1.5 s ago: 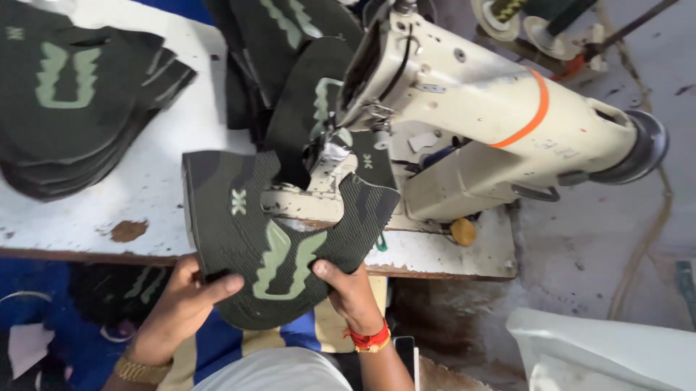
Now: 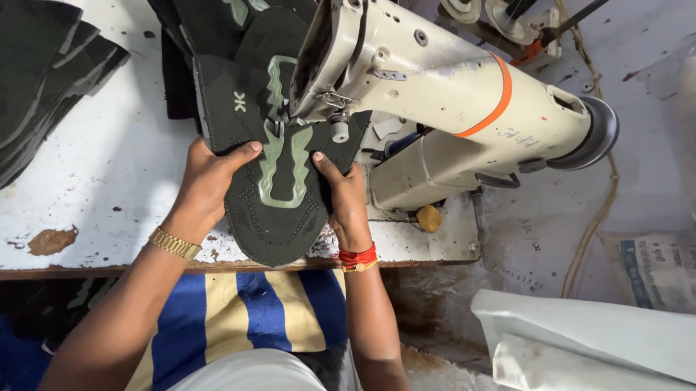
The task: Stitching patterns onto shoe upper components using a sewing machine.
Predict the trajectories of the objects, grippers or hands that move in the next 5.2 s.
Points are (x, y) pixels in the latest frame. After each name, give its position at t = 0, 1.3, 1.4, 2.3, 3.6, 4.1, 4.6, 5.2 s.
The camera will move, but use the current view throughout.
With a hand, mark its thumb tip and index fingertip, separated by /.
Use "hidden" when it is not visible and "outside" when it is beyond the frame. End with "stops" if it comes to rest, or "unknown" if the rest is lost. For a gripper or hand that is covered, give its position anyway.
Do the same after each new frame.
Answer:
dark green shoe upper with pale green trim: (277, 67) (277, 67) (277, 67) (264, 25) (141, 2) stops
dark green shoe upper with pale green trim: (283, 165) (284, 156) (282, 159) (282, 159) (282, 159) (275, 158) (274, 158) (274, 143)
left hand: (258, 149)/(258, 135) (219, 109)/(169, 84) (190, 68)/(122, 39) (278, 27)/(256, 10) (175, 144)/(89, 104) (256, 168)/(238, 137) (249, 156)/(237, 119) (253, 150)/(231, 115)
right hand: (318, 156)/(313, 151) (341, 213)/(351, 202) (340, 225)/(350, 214) (341, 146)/(349, 128) (339, 221)/(348, 198) (307, 169)/(302, 151) (297, 177)/(299, 157) (306, 150)/(299, 141)

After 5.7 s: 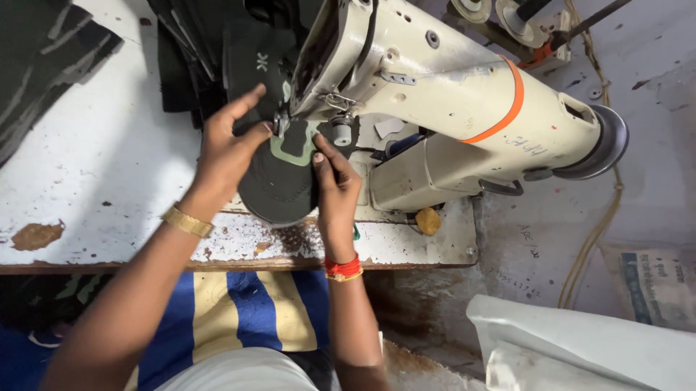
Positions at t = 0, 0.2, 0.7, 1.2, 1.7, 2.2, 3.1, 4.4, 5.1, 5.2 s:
dark green shoe upper with pale green trim: (291, 136) (291, 134) (282, 118) (284, 130) (274, 130) (274, 130) (287, 135) (294, 153) stops
left hand: (268, 126)/(261, 87) (269, 124)/(267, 83) (263, 118)/(244, 77) (267, 127)/(257, 87) (203, 211)/(182, 185) (211, 215)/(195, 190) (263, 169)/(233, 137) (261, 142)/(281, 104) (231, 166)/(251, 148) (259, 187)/(268, 173)
right hand: (318, 156)/(319, 137) (316, 158)/(319, 138) (318, 135)/(310, 124) (319, 153)/(318, 131) (409, 237)/(406, 228) (466, 205)/(461, 202) (320, 183)/(324, 159) (260, 209)/(274, 160) (287, 193)/(292, 162) (287, 191)/(289, 164)

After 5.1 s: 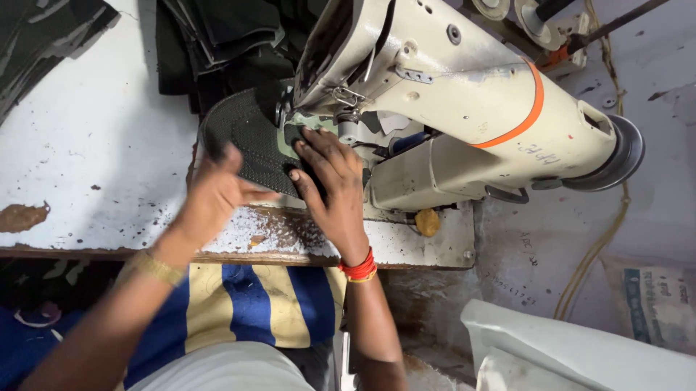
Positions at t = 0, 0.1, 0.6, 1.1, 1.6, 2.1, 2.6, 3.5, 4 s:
dark green shoe upper with pale green trim: (294, 136) (295, 134) (291, 128) (291, 133) (302, 151) (299, 155) (292, 158) (296, 149) (294, 143)
left hand: (234, 140)/(255, 123) (262, 164)/(271, 151) (266, 141)/(261, 131) (271, 128)/(270, 117) (274, 117)/(283, 112) (276, 125)/(271, 98) (279, 134)/(279, 84) (275, 125)/(270, 74) (288, 116)/(293, 66)
right hand: (292, 173)/(298, 141) (292, 171)/(296, 143) (291, 167)/(295, 137) (297, 162)/(299, 132) (316, 133)/(356, 109) (308, 145)/(343, 126) (323, 170)/(343, 142) (341, 155)/(333, 132) (335, 168)/(336, 143)

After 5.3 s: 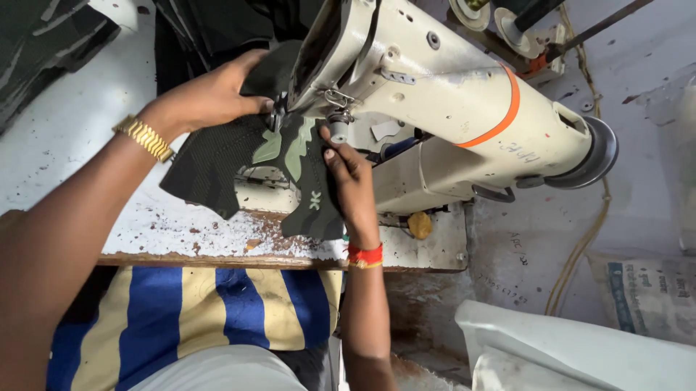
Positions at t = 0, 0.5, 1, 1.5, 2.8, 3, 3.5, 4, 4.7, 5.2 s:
dark green shoe upper with pale green trim: (285, 141) (286, 133) (286, 118) (283, 87) (271, 85) stops
dark green shoe upper with pale green trim: (13, 24) (13, 24) (13, 24) (13, 24) outside (57, 190) (268, 248) (282, 179) (287, 165) (290, 145)
left hand: (272, 105)/(275, 53) (278, 103)/(285, 52) (274, 89)/(267, 42) (270, 70)/outside outside (44, 230)/(21, 190) (237, 239)/(238, 198) (257, 163)/(259, 150) (266, 142)/(266, 128) (265, 123)/(258, 96)
right hand: (328, 155)/(324, 149) (328, 151)/(324, 137) (339, 139)/(333, 127) (328, 206)/(344, 182) (268, 246)/(269, 224) (247, 271)/(253, 229) (307, 243)/(318, 207) (316, 170)/(313, 160) (319, 148)/(316, 144) (321, 125)/(320, 129)

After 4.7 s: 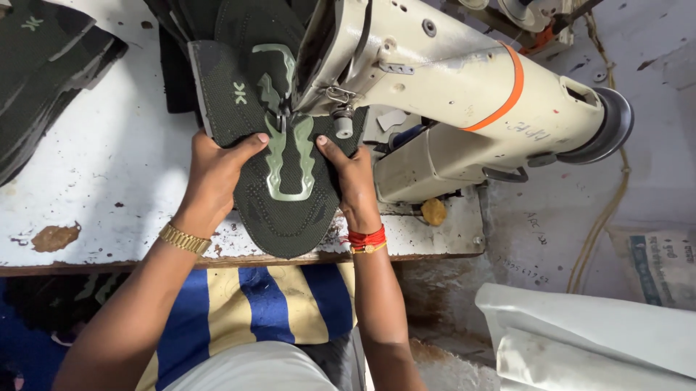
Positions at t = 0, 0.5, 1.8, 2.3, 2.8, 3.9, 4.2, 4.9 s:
dark green shoe upper with pale green trim: (272, 65) (272, 65) (263, 3) (234, 4) outside (221, 39) stops
dark green shoe upper with pale green trim: (288, 160) (290, 139) (289, 149) (289, 149) (289, 149) (278, 149) (288, 147) (286, 143)
green thread snips: hidden hidden (369, 166) hidden hidden (344, 227) stops
left hand: (265, 138)/(264, 123) (263, 118)/(253, 91) (231, 38)/(241, 43) (241, 45)/(246, 40) outside (259, 158)/(243, 124) (267, 157)/(240, 122) (263, 142)/(250, 101)
right hand: (320, 139)/(317, 134) (320, 115)/(320, 119) (366, 176)/(382, 150) (341, 125)/(346, 125) (347, 130)/(348, 123) (311, 160)/(306, 141) (316, 151)/(311, 147) (314, 153)/(314, 136)

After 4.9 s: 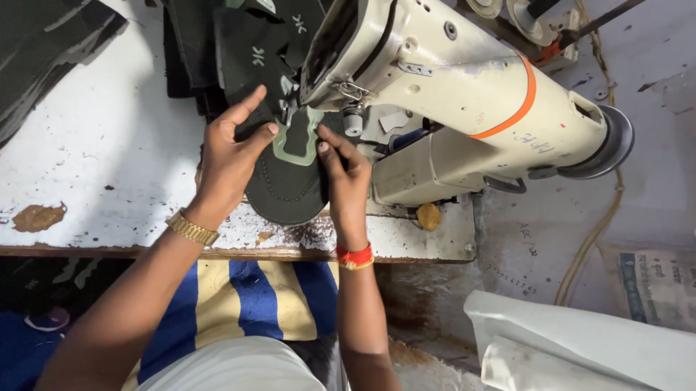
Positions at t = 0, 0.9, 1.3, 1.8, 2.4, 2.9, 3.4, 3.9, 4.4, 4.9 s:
dark green shoe upper with pale green trim: (296, 135) (295, 126) (293, 117) (299, 112) (322, 138) (325, 136) (303, 127) (299, 133) (297, 140) (310, 158)
left hand: (276, 131)/(265, 91) (274, 113)/(266, 69) (275, 114)/(256, 72) (271, 98)/(257, 54) (302, 96)/(290, 88) (264, 52)/(302, 75) (278, 144)/(275, 135) (270, 126)/(267, 115) (273, 109)/(278, 98) (286, 110)/(293, 105)
right hand: (323, 147)/(324, 130) (324, 140)/(322, 124) (326, 122)/(320, 114) (324, 123)/(318, 115) (307, 178)/(316, 151) (307, 195)/(323, 158) (305, 148)/(303, 128) (301, 153)/(299, 127) (308, 148)/(309, 122) (320, 138)/(340, 115)

